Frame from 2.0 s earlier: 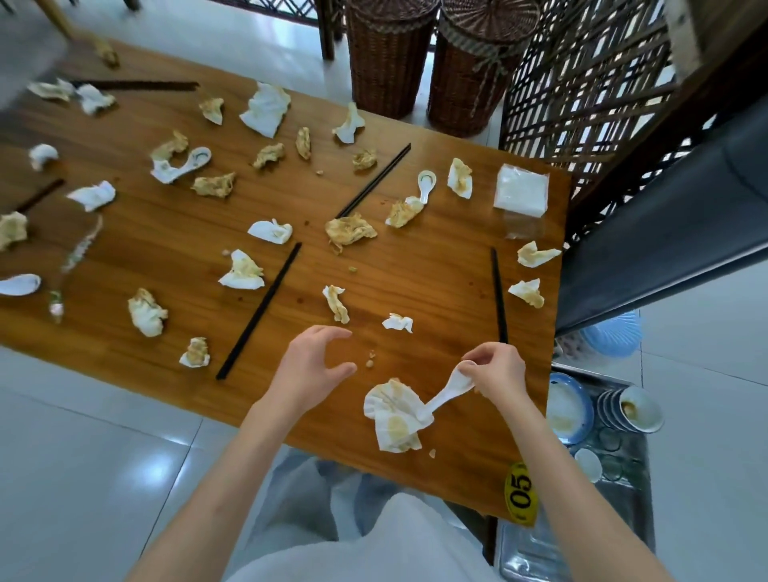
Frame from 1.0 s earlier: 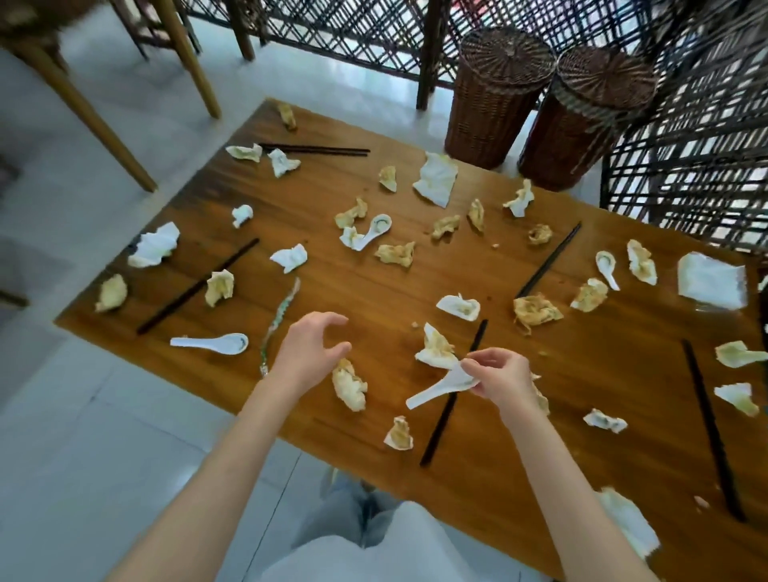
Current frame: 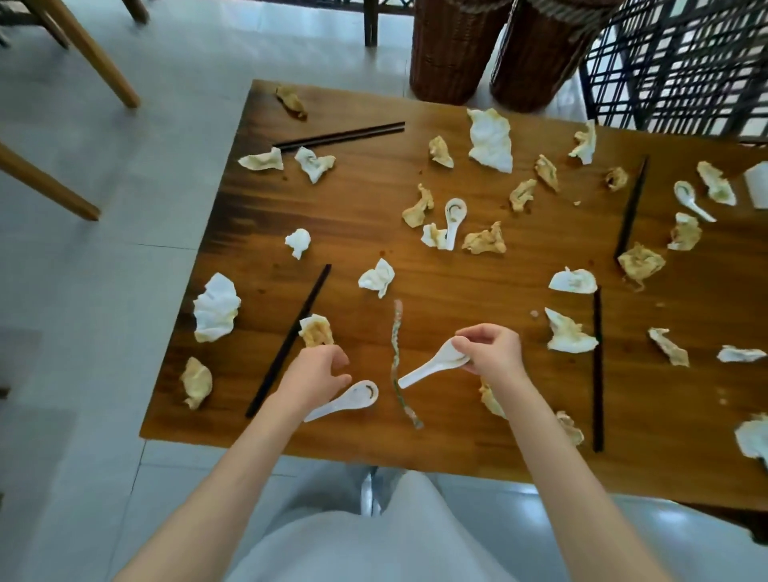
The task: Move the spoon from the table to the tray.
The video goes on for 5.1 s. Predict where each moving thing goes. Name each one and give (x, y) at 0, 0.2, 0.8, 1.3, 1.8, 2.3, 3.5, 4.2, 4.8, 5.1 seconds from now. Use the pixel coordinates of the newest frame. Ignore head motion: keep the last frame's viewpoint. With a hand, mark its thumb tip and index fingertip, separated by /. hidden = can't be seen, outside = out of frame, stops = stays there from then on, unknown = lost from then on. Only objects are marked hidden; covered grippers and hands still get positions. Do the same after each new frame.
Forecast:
white ceramic spoon: (437, 362) (434, 361) (435, 348) (437, 317) hidden hidden hidden hidden hidden hidden
white ceramic spoon: (347, 400) (347, 401) (373, 333) (432, 308) (441, 303) (504, 289) (555, 251) hidden hidden hidden
white ceramic spoon: (454, 221) (454, 221) (454, 221) (454, 221) (454, 221) (454, 221) (532, 235) (558, 287) (648, 301) (726, 298)
left hand: (350, 371)/(346, 354) (347, 392)/(329, 396) (356, 344)/(363, 364) (406, 305)/(405, 327) (417, 293)/(414, 312) (450, 253)/(440, 262) (499, 245)/(496, 267) (524, 285)/(512, 304) (617, 295)/(607, 312) (693, 292)/(686, 314)
right hand: (452, 337)/(455, 333) (446, 336)/(450, 332) (456, 327)/(459, 324) (462, 295)/(458, 289) (457, 295)/(459, 285) (534, 283)/(533, 277) (578, 242)/(579, 235) (586, 281)/(584, 272) (667, 298)/(672, 288) (744, 291)/(759, 282)

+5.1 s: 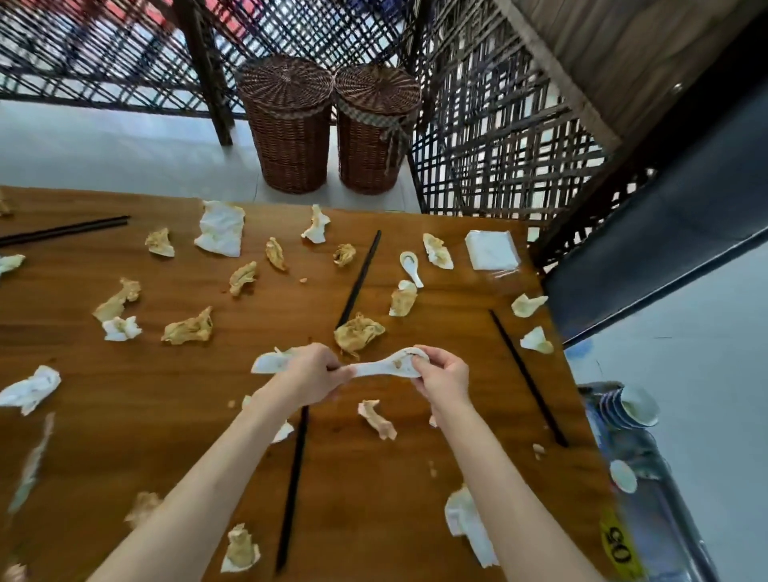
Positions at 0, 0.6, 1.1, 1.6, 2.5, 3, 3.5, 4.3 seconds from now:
white ceramic spoon: (391, 365) (473, 347) (484, 339) (501, 339) hidden hidden hidden hidden
white ceramic spoon: (410, 268) (417, 268) (412, 268) (477, 303) (529, 390) (592, 422) (719, 490) (722, 563)
left hand: (355, 364)/(338, 390) (427, 284)/(417, 295) (419, 279)/(420, 290) (462, 313)/(462, 330) (504, 381)/(492, 395) (579, 410)/(558, 413) (732, 497)/(700, 495) (726, 569)/(709, 565)
right hand: (411, 354)/(416, 345) (494, 341)/(496, 335) (504, 333)/(507, 328) (522, 336)/(522, 331) (556, 392)/(555, 382) (616, 425)/(618, 417) (750, 493)/(737, 480) (741, 569)/(740, 561)

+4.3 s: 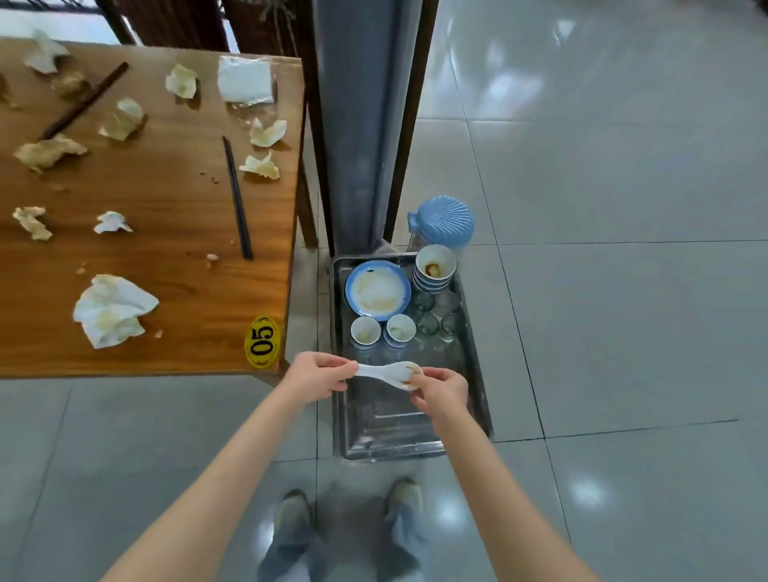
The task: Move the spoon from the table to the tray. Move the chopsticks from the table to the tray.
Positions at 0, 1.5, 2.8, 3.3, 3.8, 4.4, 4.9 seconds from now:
white ceramic spoon: (390, 373) (384, 359) (381, 361) (381, 361) (381, 361) hidden hidden
left hand: (360, 365)/(355, 366) (362, 353)/(358, 354) (360, 345)/(350, 345) (308, 348)/(275, 321) outside outside outside
right hand: (411, 380)/(417, 374) (396, 360)/(396, 354) (406, 341)/(416, 332) (358, 332)/(365, 291) outside/(11, 267) outside outside

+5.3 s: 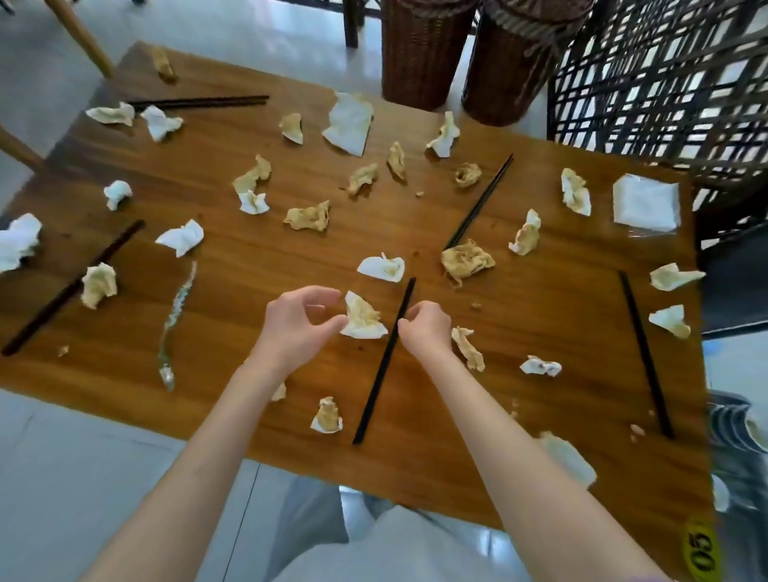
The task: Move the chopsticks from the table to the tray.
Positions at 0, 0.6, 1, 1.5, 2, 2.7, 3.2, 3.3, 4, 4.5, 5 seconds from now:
pair of black chopsticks: (385, 360) (386, 360) (391, 352) (333, 308) (201, 288) (176, 285) (154, 286) (151, 280) (149, 263) (161, 258) (186, 194)
pair of black chopsticks: (74, 287) (74, 287) (74, 287) (74, 287) (74, 287) (89, 263) (100, 243) (122, 233) (152, 256) (164, 251) hidden
left hand: (349, 313)/(341, 289) (331, 305)/(331, 285) (312, 305)/(314, 286) (238, 299)/(237, 283) (96, 270)/(99, 260) (54, 300)/(45, 298) (61, 283)/(58, 274) (77, 276)/(77, 266) (113, 284)/(117, 274) (128, 276)/(128, 268) (142, 186)/(144, 183)
right hand: (403, 317)/(409, 313) (401, 311)/(402, 312) (412, 304)/(410, 307) (350, 261)/(341, 258) (230, 244)/(227, 241) (210, 246)/(204, 244) (192, 247)/(184, 245) (190, 243)/(181, 240) (203, 222)/(187, 215) (209, 214)/(197, 210) (232, 170)/(225, 160)

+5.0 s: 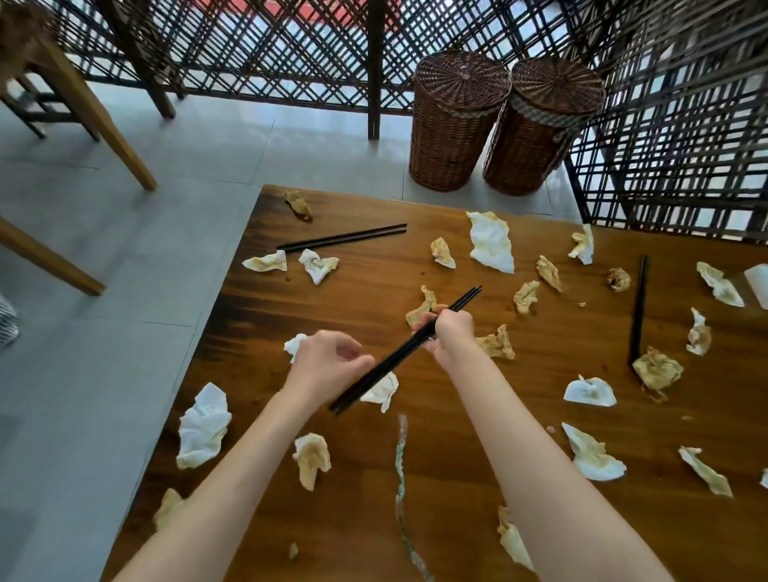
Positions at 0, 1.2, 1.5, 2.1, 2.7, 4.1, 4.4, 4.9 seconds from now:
pair of black chopsticks: (404, 352) (379, 311) (389, 313) (459, 311) (621, 354) outside outside (766, 395)
pair of black chopsticks: (342, 238) (347, 239) (351, 234) (479, 281) (617, 346) hidden hidden hidden
left hand: (373, 354)/(363, 347) (294, 254)/(294, 245) (293, 253)/(295, 241) (403, 289)/(404, 291) (553, 362)/(544, 362) (669, 377)/(671, 380) (645, 348)/(637, 346) (641, 344)/(636, 345)
right hand: (444, 320)/(435, 311) (416, 289)/(413, 281) (428, 294)/(423, 284) (502, 296)/(498, 286) (677, 337)/(672, 317) outside outside outside

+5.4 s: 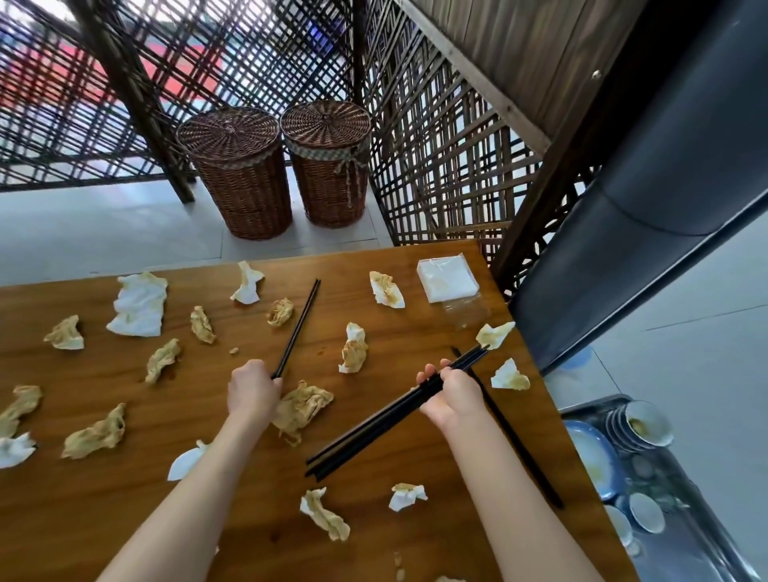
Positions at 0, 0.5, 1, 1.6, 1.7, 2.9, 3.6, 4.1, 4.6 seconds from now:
pair of black chopsticks: (394, 414) (396, 425) (429, 436) (471, 501) (490, 502) (642, 469) (618, 470) (637, 478) (671, 517)
pair of black chopsticks: (296, 329) (392, 341) (429, 423) hidden hidden hidden hidden hidden hidden
pair of black chopsticks: (511, 432) (511, 432) (511, 432) (511, 432) (511, 432) (511, 432) (512, 422) (656, 438) (679, 511)
left hand: (279, 376)/(271, 380) (322, 414)/(328, 404) (351, 484)/(359, 463) (407, 542)/(413, 527) (429, 547)/(432, 525) (545, 448)/(535, 455) (523, 456)/(497, 451) (626, 509)/(617, 497) (661, 573)/(658, 560)
right hand: (437, 372)/(434, 362) (444, 373)/(440, 361) (488, 394)/(479, 378) (532, 459)/(539, 443) (549, 460)/(556, 443) (658, 417)/(674, 409) (630, 411)/(643, 404) (664, 403)/(666, 401) (693, 436)/(704, 430)

